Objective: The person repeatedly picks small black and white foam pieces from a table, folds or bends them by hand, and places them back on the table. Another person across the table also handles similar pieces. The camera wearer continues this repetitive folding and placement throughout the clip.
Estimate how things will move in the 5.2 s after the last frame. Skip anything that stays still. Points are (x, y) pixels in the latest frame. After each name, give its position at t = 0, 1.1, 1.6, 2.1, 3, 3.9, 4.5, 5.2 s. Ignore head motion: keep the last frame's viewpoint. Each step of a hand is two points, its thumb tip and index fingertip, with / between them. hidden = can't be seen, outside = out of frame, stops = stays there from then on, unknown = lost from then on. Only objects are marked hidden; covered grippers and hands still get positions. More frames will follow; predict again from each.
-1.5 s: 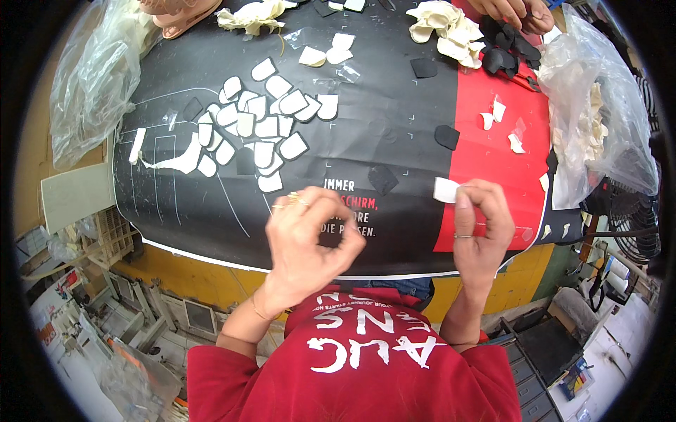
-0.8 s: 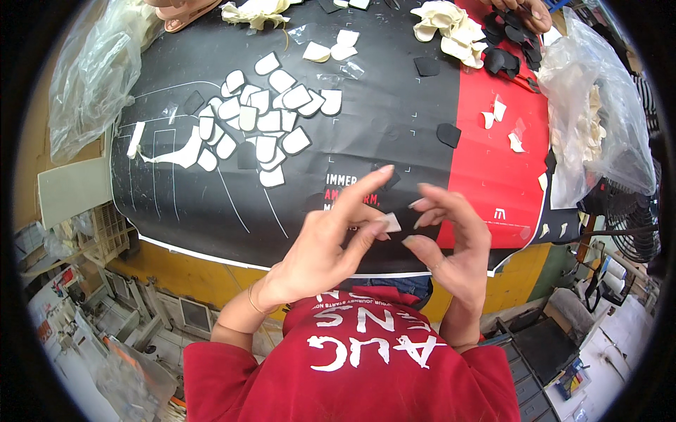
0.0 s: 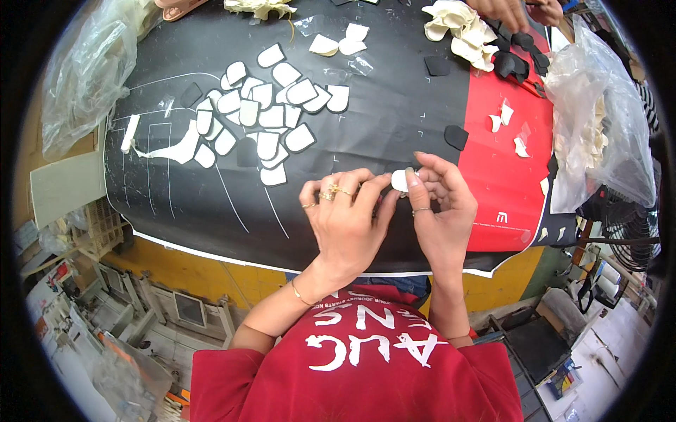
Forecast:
white foam piece: (401, 180) (397, 171) (396, 173) (327, 132) stops
white foam piece: (495, 123) (495, 123) (495, 123) (495, 123) (415, 190) (439, 170) (414, 161) (413, 160)
black foam piece: (455, 137) (455, 137) (455, 137) (455, 137) (455, 137) (425, 161) (410, 163) hidden
left hand: (387, 193)/(386, 176) (373, 201)/(389, 174) (366, 200)/(385, 175) (296, 153)/(272, 122) (412, 194)/(416, 177) (406, 205)/(411, 157) (393, 206)/(398, 168) (392, 204)/(403, 163)
right hand: (410, 178)/(419, 157) (401, 168)/(417, 158) (406, 164)/(431, 147) (500, 148)/(510, 141) (428, 219)/(453, 185) (449, 173)/(452, 157) (425, 160)/(427, 151) (423, 163)/(424, 152)

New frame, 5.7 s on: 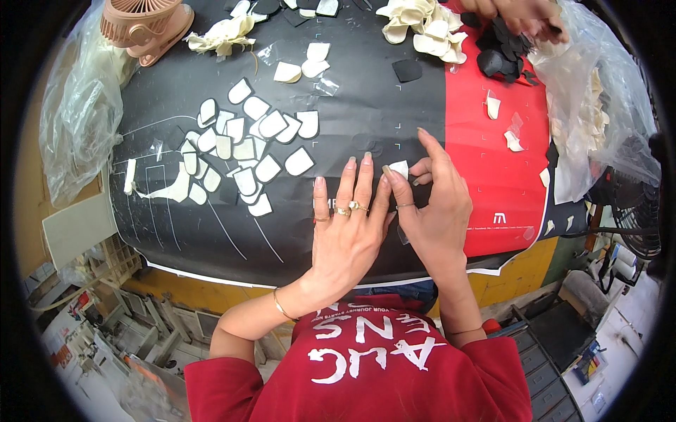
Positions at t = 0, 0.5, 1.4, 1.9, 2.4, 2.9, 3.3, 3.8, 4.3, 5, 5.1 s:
white foam piece: (398, 170) (395, 171) (269, 162) stops
white foam piece: (492, 107) (492, 107) (492, 107) (492, 107) (483, 101) (439, 179) (386, 159) (407, 266) (405, 252) (402, 184) (401, 183)
black foam piece: (407, 71) (407, 71) (401, 90) (400, 198) (389, 187) stops
left hand: (379, 215)/(382, 178) (379, 210)/(381, 175) (333, 217)/(298, 170) (385, 213)/(383, 176) (382, 214)/(364, 166) (426, 200)/(425, 174) (363, 167)/(364, 163) (376, 260)/(390, 260) (376, 234)/(392, 230) (381, 201)/(375, 182) (380, 201)/(376, 182)
right hand: (392, 174)/(418, 138) (403, 162)/(428, 129) (375, 123)/(389, 96) (485, 140)/(490, 134) (491, 121)/(488, 113) (442, 197)/(447, 189) (487, 172)/(495, 173) (441, 203)/(420, 201) (412, 250)/(405, 240) (410, 186)/(411, 179) (409, 185)/(409, 178)

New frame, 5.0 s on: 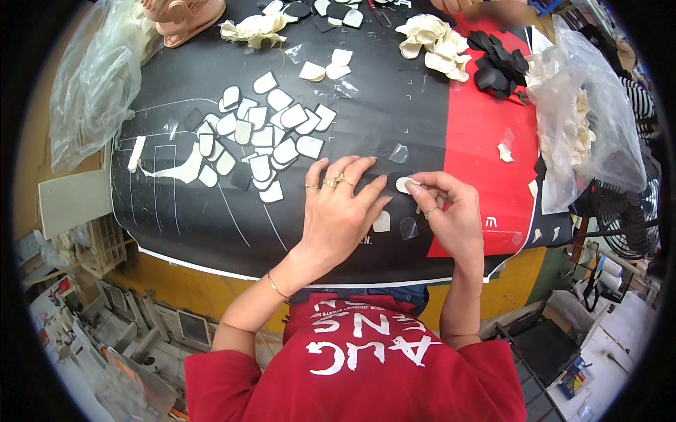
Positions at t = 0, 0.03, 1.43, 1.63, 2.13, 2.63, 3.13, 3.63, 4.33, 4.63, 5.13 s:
white foam piece: (405, 185) (403, 184) (411, 201) (410, 213) (403, 184) (401, 183) (399, 183) (400, 183) (320, 168) (313, 173) (313, 173)
white foam piece: (381, 222) (381, 222) (381, 222) (381, 222) (381, 222) (381, 222) (381, 222) (381, 222) (387, 223) (395, 231) (416, 226)
left hand: (384, 199)/(381, 181) (383, 200)/(381, 181) (388, 208)/(388, 195) (398, 217)/(397, 206) (380, 203)/(382, 183) (382, 205)/(385, 185) (383, 207)/(386, 185) (379, 207)/(389, 185) (313, 189)/(309, 168) (364, 242)/(372, 219) (398, 225)/(402, 215)
right hand: (412, 188)/(412, 182) (410, 186)/(410, 181) (411, 215)/(415, 205) (407, 231)/(422, 192) (409, 189)/(409, 183) (406, 184)/(407, 184) (404, 183)/(406, 183) (402, 173)/(434, 146) (388, 224)/(401, 211) (400, 236)/(400, 229) (405, 225)/(409, 212)

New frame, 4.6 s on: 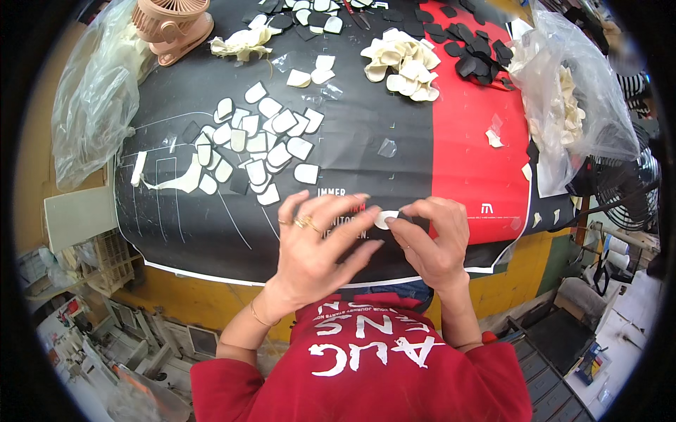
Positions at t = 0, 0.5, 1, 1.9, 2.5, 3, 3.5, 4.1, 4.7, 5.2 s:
white foam piece: (386, 219) (402, 211) (470, 161) (469, 157) (493, 183) stops
bunch of black foam pieces: (476, 59) (476, 59) (476, 59) (464, 24) (405, 143) (374, 166) (370, 177) (367, 171) (372, 183) (345, 170)
black foam piece: hidden hidden hidden hidden hidden hidden hidden hidden (405, 192) (395, 165)
left hand: (361, 237)/(365, 212) (391, 217)/(393, 206) (414, 123)/(414, 105) (459, 6)/(464, 19) (370, 109)/(400, 115) (382, 183)/(383, 156) (398, 184)/(377, 160) (391, 191)/(372, 156) (382, 196)/(374, 167) (363, 183)/(349, 156)
right hand: (395, 228)/(394, 220) (399, 216)/(401, 203) (463, 164)/(463, 155) (463, 159)/(462, 155) (479, 165)/(487, 163) (388, 190)/(395, 156) (414, 176)/(426, 147) (440, 155)/(449, 145) (410, 196)/(421, 188) (410, 172)/(412, 161)

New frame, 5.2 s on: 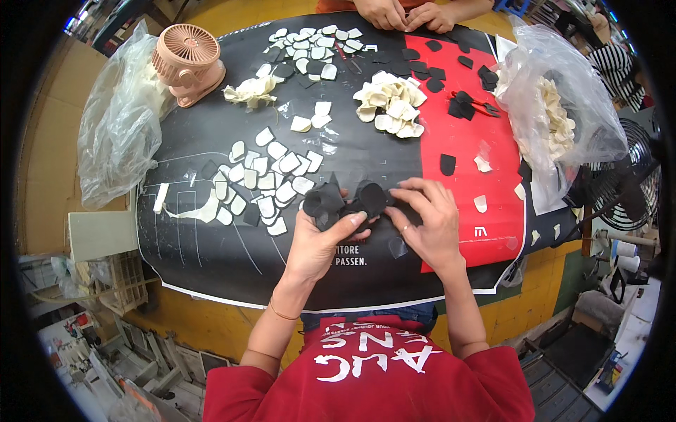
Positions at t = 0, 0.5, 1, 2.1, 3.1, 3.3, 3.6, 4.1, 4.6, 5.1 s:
bunch of black foam pieces: (342, 204) (354, 215) (373, 231) (318, 191) (321, 197) (359, 209) (354, 217) (329, 202) (354, 226) (337, 234)
black foam piece: hidden hidden (412, 233) (478, 179) stops
black foam piece: hidden hidden hidden hidden (456, 228) (458, 208) stops
black foam piece: hidden hidden hidden hidden hidden hidden (394, 222) (410, 184) (379, 169) (379, 169)
left hand: (358, 214)/(347, 192) (370, 224)/(368, 212) (385, 244)/(381, 229) (330, 192)/(327, 183) (337, 198)/(333, 195) (376, 215)/(371, 214) (377, 214)/(377, 221) (349, 199)/(352, 195) (368, 229)/(371, 226) (350, 217)/(353, 226)
right hand: (403, 203)/(404, 193) (394, 222)/(398, 214) (396, 255)/(407, 258) (417, 187)/(421, 171) (460, 226)/(468, 212) (450, 216)/(463, 194) (396, 229)/(408, 210) (419, 194)/(426, 188) (385, 216)/(388, 190) (376, 257)/(377, 255)

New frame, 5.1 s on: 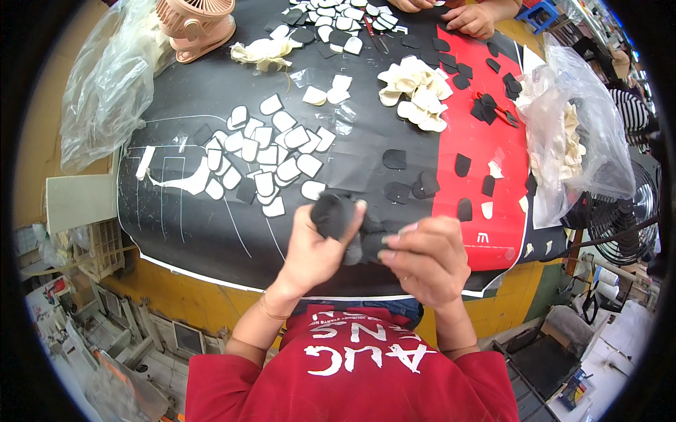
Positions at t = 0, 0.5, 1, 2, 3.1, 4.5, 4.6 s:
bunch of black foam pieces: (343, 224) (289, 216) (360, 256) (350, 262) (346, 273) (339, 236) (344, 242)
black foam piece: (375, 245) (360, 214) stops
left hand: (360, 207)/(360, 216) (307, 201)/(311, 214) (367, 256)/(370, 252) (354, 264)/(355, 260) (344, 266)/(348, 261) (357, 228)/(365, 214) (359, 231)/(369, 222)
right hand: (382, 254)/(387, 253) (364, 235)/(365, 220) (392, 244)/(397, 226) (382, 268)/(380, 250) (382, 241)/(384, 238) (390, 218)/(383, 207) (377, 236)/(371, 224)

